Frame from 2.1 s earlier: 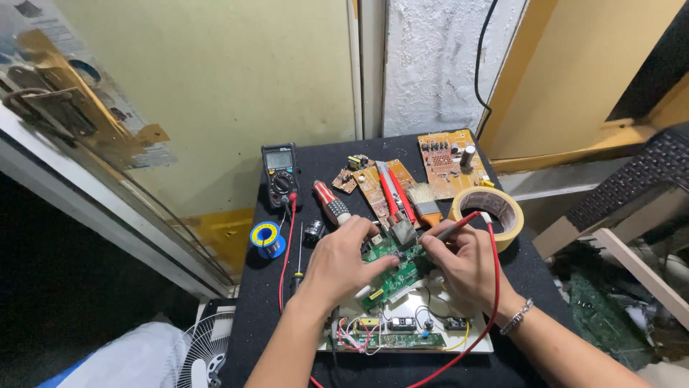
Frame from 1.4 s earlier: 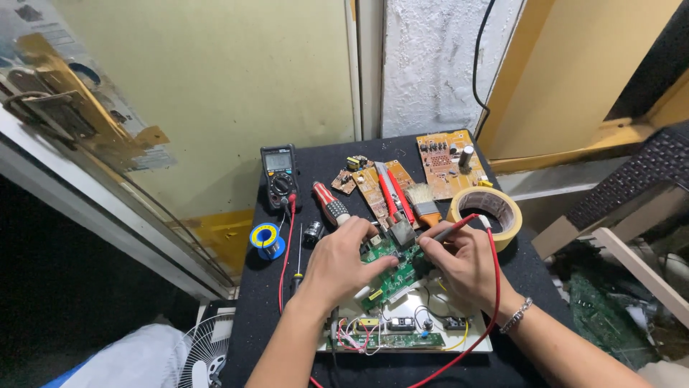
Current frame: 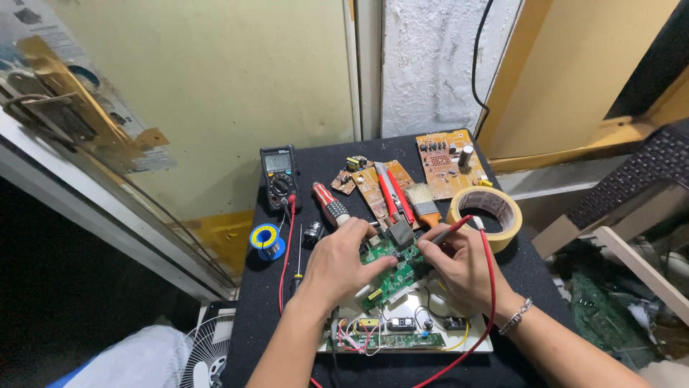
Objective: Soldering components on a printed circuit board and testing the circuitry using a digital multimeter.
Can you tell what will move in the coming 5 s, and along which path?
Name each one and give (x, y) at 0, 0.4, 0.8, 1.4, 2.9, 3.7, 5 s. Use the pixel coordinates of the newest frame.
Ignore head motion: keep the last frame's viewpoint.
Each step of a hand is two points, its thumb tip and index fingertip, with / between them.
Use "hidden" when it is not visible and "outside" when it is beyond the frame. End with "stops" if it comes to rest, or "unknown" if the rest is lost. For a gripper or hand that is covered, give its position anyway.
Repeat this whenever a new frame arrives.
multimeter test probe with red lead: (444, 234) (443, 236) (440, 240) (441, 239) (441, 238) (438, 243) (434, 249)
right hand: (422, 242)/(415, 246) (421, 246)/(413, 250) (419, 249)/(413, 250) (421, 246)/(416, 248) (423, 244)/(418, 248) (420, 250)/(415, 251) (412, 259)/(404, 257)

